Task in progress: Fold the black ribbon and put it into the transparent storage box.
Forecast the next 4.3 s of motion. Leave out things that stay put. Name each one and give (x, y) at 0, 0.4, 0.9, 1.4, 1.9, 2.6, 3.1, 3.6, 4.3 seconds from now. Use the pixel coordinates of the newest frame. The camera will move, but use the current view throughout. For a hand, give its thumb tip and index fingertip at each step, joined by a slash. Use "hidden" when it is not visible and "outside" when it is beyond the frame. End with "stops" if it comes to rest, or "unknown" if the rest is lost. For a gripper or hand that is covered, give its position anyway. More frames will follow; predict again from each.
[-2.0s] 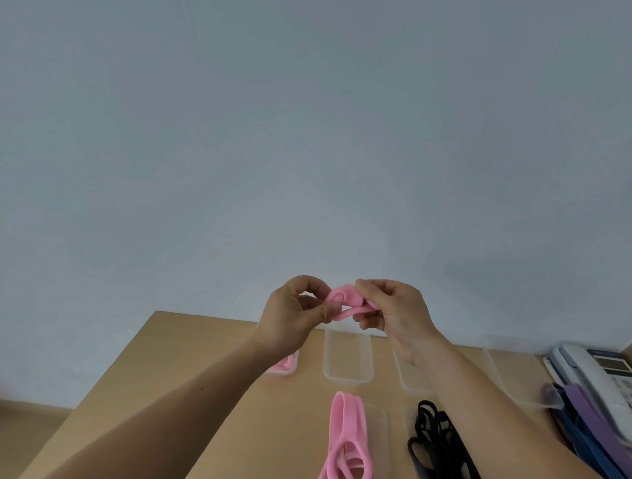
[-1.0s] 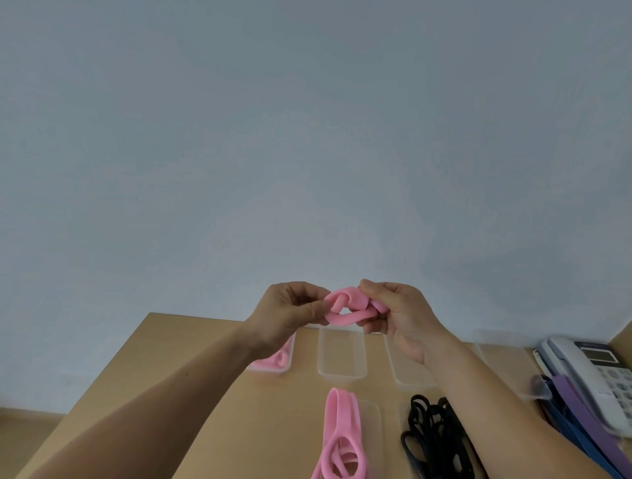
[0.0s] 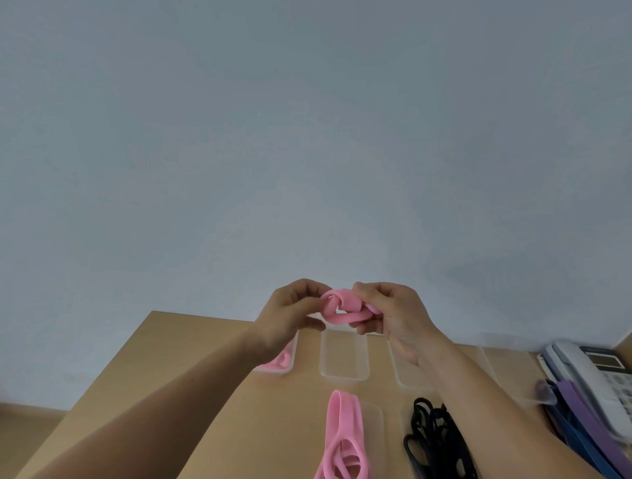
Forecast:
pink resistance band: (347, 304) (347, 302) (335, 312) (306, 311) (323, 327) (340, 321) (342, 322) (347, 321) (349, 322)
left hand: (323, 305)/(333, 299) (346, 299)/(350, 293) (337, 309)/(335, 299) (313, 309)/(317, 304) (324, 325)/(332, 319) (322, 336)/(320, 329) (327, 338)/(333, 319) (329, 343)/(331, 342) (330, 351)/(338, 339)
right hand: (352, 287)/(350, 299) (359, 286)/(346, 295) (348, 306)/(354, 307) (314, 336)/(314, 301) (337, 347)/(334, 326) (350, 330)/(344, 327) (351, 347)/(350, 338) (352, 348)/(353, 341) (357, 355)/(353, 339)

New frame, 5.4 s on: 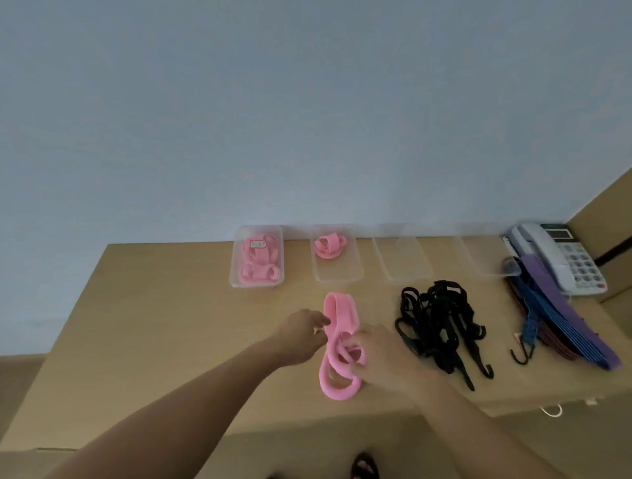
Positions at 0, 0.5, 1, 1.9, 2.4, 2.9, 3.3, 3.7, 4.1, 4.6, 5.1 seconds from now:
pink resistance band: (339, 334) (339, 330) (345, 309) (360, 294) (358, 278) (345, 276) (362, 265) (346, 287) (358, 248) (356, 283) (350, 247)
left hand: (321, 331)/(328, 318) (329, 318)/(335, 298) (369, 212)/(366, 225) (378, 209)/(369, 207) (362, 207)/(372, 220) (367, 205)/(354, 205) (369, 215)/(362, 222) (371, 229)/(361, 219) (367, 229)/(366, 212) (376, 228)/(366, 217) (359, 223)/(355, 208)
right hand: (345, 359)/(345, 353) (358, 309)/(351, 309) (384, 199)/(380, 230) (388, 196)/(388, 209) (372, 213)/(366, 208) (369, 204)/(371, 203) (372, 215)/(377, 211) (374, 226)/(376, 217) (379, 212)/(373, 214) (376, 221)/(378, 213) (373, 210)/(371, 210)

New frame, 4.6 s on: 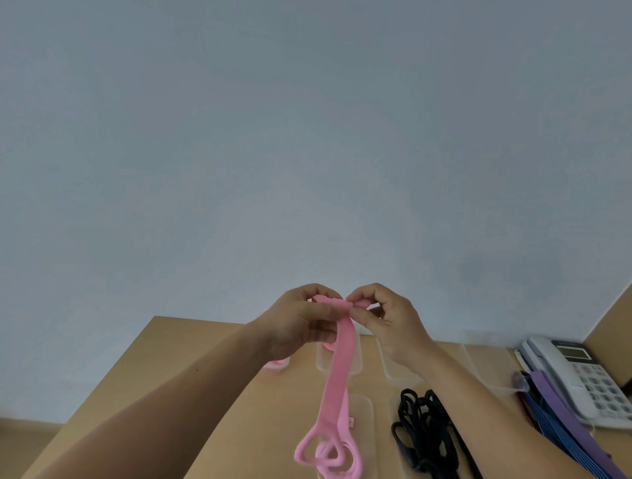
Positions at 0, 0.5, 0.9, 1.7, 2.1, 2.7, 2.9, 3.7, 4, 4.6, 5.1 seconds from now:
pink resistance band: (340, 365) (336, 333) (339, 351) (339, 339) (329, 347) (338, 335) (339, 343) (338, 326) (339, 333) (340, 327) (331, 323)
left hand: (346, 314)/(342, 307) (336, 310)/(335, 299) (338, 314)/(332, 305) (338, 306)/(330, 311) (336, 304)/(329, 305) (339, 318)/(330, 292) (340, 318)/(333, 316) (338, 323)/(333, 300) (339, 322)/(329, 310) (335, 303)/(339, 310) (335, 313)/(333, 298)
right hand: (350, 310)/(348, 304) (340, 300)/(346, 301) (340, 305)/(344, 299) (339, 300)/(339, 298) (336, 313)/(336, 300) (341, 307)/(340, 300) (341, 312)/(341, 300) (341, 306)/(341, 309) (340, 307)/(341, 305) (337, 308)/(344, 295) (337, 313)/(334, 299)

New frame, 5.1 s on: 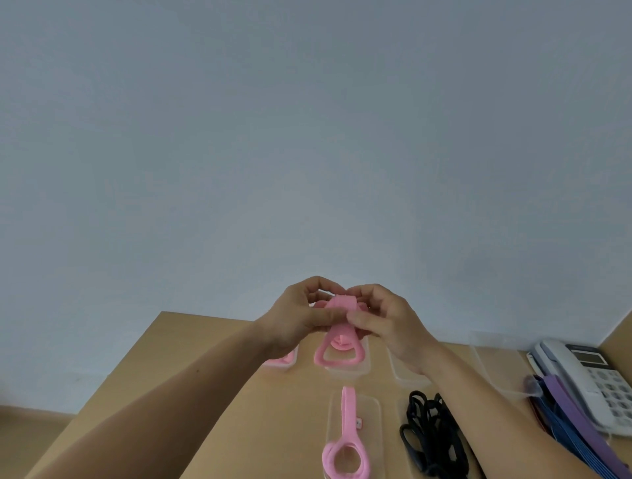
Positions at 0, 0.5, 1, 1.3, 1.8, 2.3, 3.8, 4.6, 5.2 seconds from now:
pink resistance band: (342, 324) (346, 326) (344, 323) (351, 328) (350, 325) (347, 322) (338, 305) (337, 332) (346, 341)
left hand: (346, 314)/(344, 298) (343, 326)/(339, 317) (347, 327)/(346, 310) (350, 331)/(347, 308) (347, 325)/(346, 315) (345, 324)/(346, 306) (326, 306)/(321, 303) (329, 330)/(333, 332) (324, 335)/(320, 330)
right hand: (348, 314)/(345, 299) (344, 311)/(347, 298) (354, 306)/(351, 303) (346, 308)/(352, 319) (341, 333)/(346, 304) (354, 303)/(349, 301) (348, 297)/(345, 293) (337, 347)/(343, 321) (354, 350)/(355, 340)

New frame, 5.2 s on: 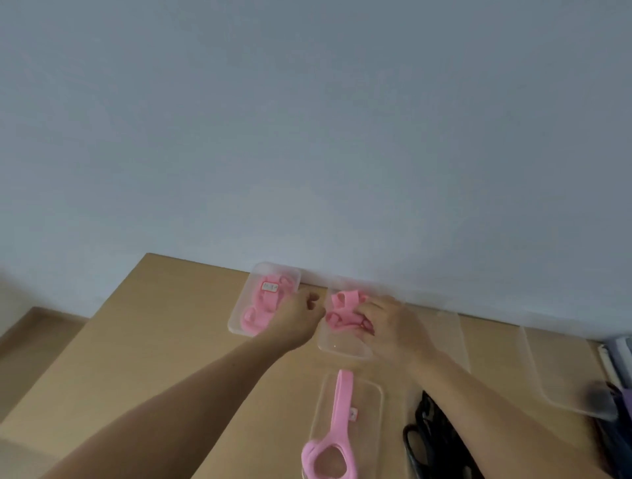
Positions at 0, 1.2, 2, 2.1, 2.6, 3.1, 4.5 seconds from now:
pink resistance band: (347, 320) (351, 323) (349, 320) (348, 321) (341, 334) stops
pink resistance band: (338, 431) (338, 431) (338, 431) (338, 431) (338, 431) (334, 435) (364, 423)
left hand: (319, 308)/(317, 298) (339, 325)/(339, 315) (343, 314)/(340, 300) (339, 314)/(336, 301) (316, 401)/(326, 385) (288, 415)/(333, 385) (374, 330)/(372, 332)
right hand: (355, 333)/(360, 320) (351, 341)/(355, 322) (357, 320)/(355, 307) (360, 324)/(357, 309) (340, 421)/(350, 420) (346, 429)/(351, 414) (381, 348)/(385, 318)

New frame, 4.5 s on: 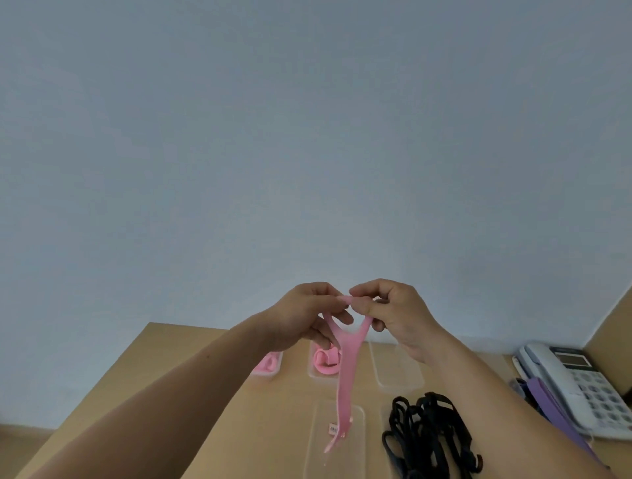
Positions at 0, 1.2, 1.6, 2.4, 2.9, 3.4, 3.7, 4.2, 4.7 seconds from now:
pink resistance band: (347, 370) (340, 373) (341, 366) (333, 381) (346, 361) (334, 360) (328, 347) (341, 368) (332, 367)
left hand: (345, 305)/(344, 310) (345, 306)/(337, 301) (345, 311)/(341, 317) (345, 313)/(340, 308) (350, 314)/(342, 317) (341, 311)/(338, 307) (333, 311)/(331, 304) (339, 315)/(335, 323) (341, 318)/(337, 308)
right hand: (348, 301)/(349, 294) (353, 303)/(351, 307) (347, 303)/(346, 305) (353, 304)/(353, 298) (352, 310)/(352, 309) (345, 310)/(344, 302) (334, 298)/(340, 310) (335, 308)/(342, 305) (340, 305)/(343, 312)

